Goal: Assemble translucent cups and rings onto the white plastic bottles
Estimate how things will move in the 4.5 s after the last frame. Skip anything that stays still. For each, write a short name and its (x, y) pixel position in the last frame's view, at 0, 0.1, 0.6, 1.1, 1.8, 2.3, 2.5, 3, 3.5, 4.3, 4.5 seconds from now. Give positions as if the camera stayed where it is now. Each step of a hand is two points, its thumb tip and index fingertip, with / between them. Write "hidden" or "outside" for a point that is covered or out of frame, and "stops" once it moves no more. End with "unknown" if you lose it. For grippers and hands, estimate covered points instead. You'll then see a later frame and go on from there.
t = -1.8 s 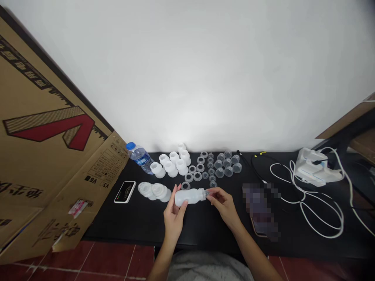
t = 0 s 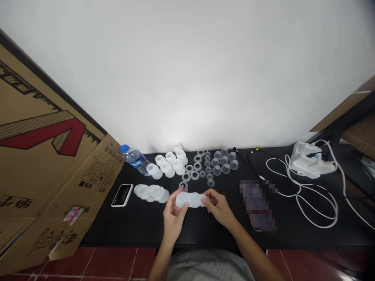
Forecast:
translucent ring with fitted teat: (203, 201) (203, 201) (201, 196) (203, 194) (205, 193) (204, 193) (205, 193) (205, 197) (203, 194) stops
left hand: (186, 202)/(181, 190) (187, 203)/(181, 190) (184, 200)/(179, 190) (184, 198)/(180, 190) (186, 201)/(182, 190) (190, 203)/(185, 193) (191, 206)/(185, 195) (186, 202)/(185, 196) (185, 199)/(184, 196) (189, 202)/(187, 193) (190, 204)/(188, 195)
right hand: (201, 199)/(201, 198) (202, 198)/(202, 200) (200, 202)/(201, 193) (202, 201)/(203, 189) (204, 198)/(204, 190) (204, 198)/(203, 188) (205, 197)/(204, 188) (207, 194)/(201, 190) (205, 198)/(204, 185) (206, 196)/(208, 180) (206, 198)/(207, 184)

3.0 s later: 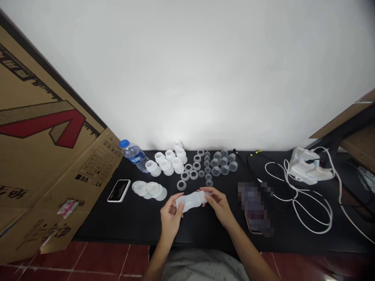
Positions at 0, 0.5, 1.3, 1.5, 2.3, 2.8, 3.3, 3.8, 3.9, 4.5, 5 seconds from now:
white plastic bottle: (189, 201) (187, 199) (190, 198) (190, 199) (186, 197) (186, 196) (186, 196) (186, 195) (186, 196) stops
translucent ring with fitted teat: (203, 197) (202, 194) (204, 192) (204, 194) (201, 192) (200, 191) (200, 191) (200, 192) (200, 191) stops
translucent cup cap: (216, 172) (216, 172) (216, 172) (216, 172) (215, 172) (218, 180) (221, 180) (211, 188) (207, 188) (205, 191) (203, 192)
left hand: (184, 201)/(183, 195) (183, 198)/(182, 194) (187, 201)/(185, 192) (188, 203)/(186, 194) (183, 199)/(180, 191) (183, 199)/(179, 190) (182, 199)/(179, 189) (183, 200)/(179, 191) (183, 200)/(179, 191) (182, 199)/(180, 187) (179, 198)/(172, 182)
right hand: (206, 194)/(200, 190) (203, 198)/(202, 185) (205, 196)/(207, 180) (205, 198)/(206, 184) (215, 180)/(212, 170) (216, 181)/(215, 173) (222, 179)/(224, 174) (215, 185)/(213, 183) (211, 187)/(210, 184) (208, 193)/(209, 189) (206, 197)/(207, 191)

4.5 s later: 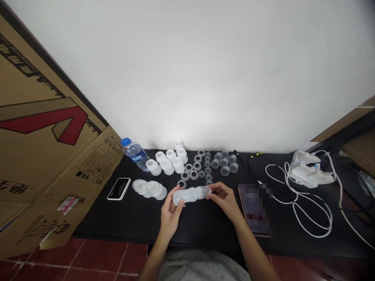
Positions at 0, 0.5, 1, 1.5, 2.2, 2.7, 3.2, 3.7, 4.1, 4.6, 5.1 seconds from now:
white plastic bottle: (186, 195) (184, 194) (184, 194) (195, 201) (190, 203) (165, 174) (166, 179) stops
translucent ring with fitted teat: (199, 192) (197, 193) (197, 193) (204, 191) (192, 194) (166, 168) (164, 174) stops
translucent cup cap: (206, 191) (203, 192) (203, 193) (208, 186) (193, 190) (166, 165) (162, 173) stops
translucent screw ring: (182, 184) (182, 184) (182, 184) (182, 184) (182, 184) (182, 184) (182, 184) (182, 184) (182, 185) (199, 189) (201, 189)
clear silicone teat: (209, 183) (209, 183) (209, 183) (209, 183) (209, 183) (209, 183) (209, 183) (209, 183) (209, 185) (208, 186) (202, 188)
left hand: (182, 199)/(180, 186) (179, 197)/(173, 182) (179, 198)/(174, 183) (194, 209)/(192, 194) (194, 205)/(187, 187) (170, 171)/(165, 166) (164, 177)/(161, 171) (174, 180)/(172, 173) (185, 188)/(183, 187) (198, 195)/(195, 192) (200, 195)/(197, 184)
right hand: (208, 194)/(209, 189) (206, 197)/(207, 191) (205, 198)/(207, 193) (213, 188)/(212, 183) (232, 184)/(209, 185) (213, 186)/(208, 191) (210, 186)/(212, 184) (209, 186)/(210, 181) (209, 186)/(209, 184) (208, 188)/(206, 185) (205, 192)/(203, 185)

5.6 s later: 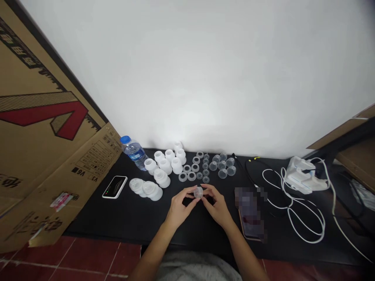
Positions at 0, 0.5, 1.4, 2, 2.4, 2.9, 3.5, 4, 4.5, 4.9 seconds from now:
left hand: (197, 199)/(197, 187) (199, 200)/(197, 190) (195, 195)/(197, 195) (194, 194)/(197, 190) (193, 192)/(196, 192) stops
right hand: (202, 197)/(201, 186) (201, 200)/(200, 186) (200, 197)/(204, 193) (201, 198)/(195, 195) (200, 198)/(194, 193) (200, 197)/(195, 193) (201, 197)/(203, 183) (201, 197)/(199, 186) stops

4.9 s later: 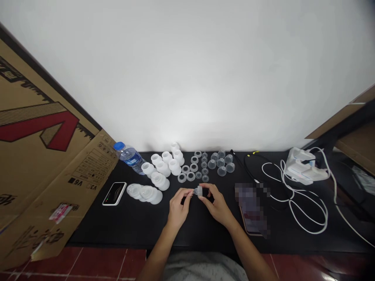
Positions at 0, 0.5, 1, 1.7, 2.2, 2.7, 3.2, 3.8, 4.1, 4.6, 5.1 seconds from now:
translucent screw ring: (200, 191) (199, 192) (199, 192) (199, 193) (199, 191) (201, 190) (203, 188) (204, 191) (205, 192) (206, 185) (202, 186)
clear silicone teat: (196, 191) (195, 191) (196, 192) (195, 192) (195, 191) (197, 186) (199, 186) (203, 190) (205, 192) (211, 186) (207, 186)
white plastic bottle: (175, 167) (175, 167) (175, 167) (175, 167) (175, 167) (174, 167) (184, 178) (185, 186) (187, 190) (186, 187) (186, 187)
left hand: (191, 193)/(194, 192) (191, 193)/(193, 188) (192, 195)/(195, 189) (193, 196)/(196, 190) (189, 193)/(194, 188) (178, 177)/(176, 164) (180, 182)/(184, 176) (190, 192)/(178, 179) (189, 193)/(186, 187) (183, 193)/(179, 185) (181, 190)/(177, 180)
right hand: (202, 197)/(199, 186) (201, 197)/(199, 187) (200, 197)/(199, 188) (199, 198)/(198, 187) (200, 196)/(199, 186) (200, 193)/(203, 186) (202, 193)/(202, 183) (203, 194)/(201, 185) (202, 192)/(202, 188) (210, 184)/(208, 183) (206, 189)/(206, 185)

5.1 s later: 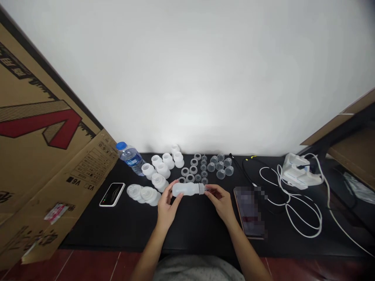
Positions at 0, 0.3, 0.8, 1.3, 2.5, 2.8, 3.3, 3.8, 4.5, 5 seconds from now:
left hand: (181, 192)/(176, 182) (182, 193)/(178, 182) (182, 194)/(179, 183) (185, 197)/(181, 185) (184, 196)/(181, 186) (186, 198)/(182, 187) (183, 196)/(180, 186) (184, 197)/(180, 186) stops
right hand: (206, 191)/(205, 187) (205, 193)/(204, 188) (204, 193)/(204, 190) (209, 188)/(209, 201) (206, 192)/(205, 194) (207, 190)/(209, 198) (207, 192)/(204, 191) (206, 191)/(207, 197) (203, 194)/(202, 189) (202, 195)/(201, 192)

